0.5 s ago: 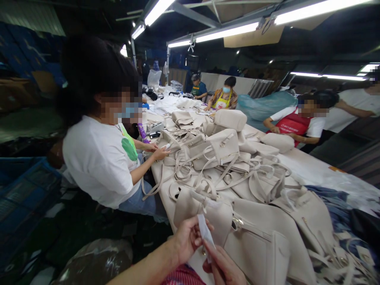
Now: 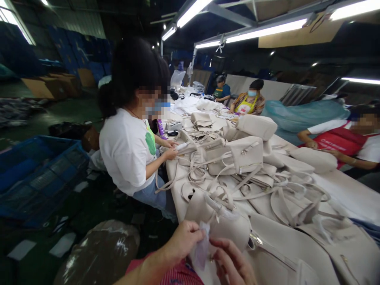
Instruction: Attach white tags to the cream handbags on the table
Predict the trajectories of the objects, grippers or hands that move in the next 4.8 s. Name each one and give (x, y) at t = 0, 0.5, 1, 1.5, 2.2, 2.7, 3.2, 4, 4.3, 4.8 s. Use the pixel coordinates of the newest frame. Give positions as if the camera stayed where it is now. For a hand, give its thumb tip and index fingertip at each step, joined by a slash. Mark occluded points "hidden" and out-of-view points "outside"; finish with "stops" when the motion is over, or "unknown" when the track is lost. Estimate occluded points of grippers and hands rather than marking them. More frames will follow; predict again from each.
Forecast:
white paper tag: (201, 245) (203, 230) (208, 228) (211, 233) (208, 225) (212, 218) (212, 215) (207, 219) (209, 223) (206, 223)
left hand: (209, 233)/(202, 243) (198, 229)/(203, 228) (206, 228)/(206, 233) (212, 228)/(209, 234) (210, 223)/(212, 221) (214, 215)/(215, 211) (218, 213)/(213, 214) (205, 220)/(210, 212) (209, 219)/(209, 220) (207, 220)/(199, 221)

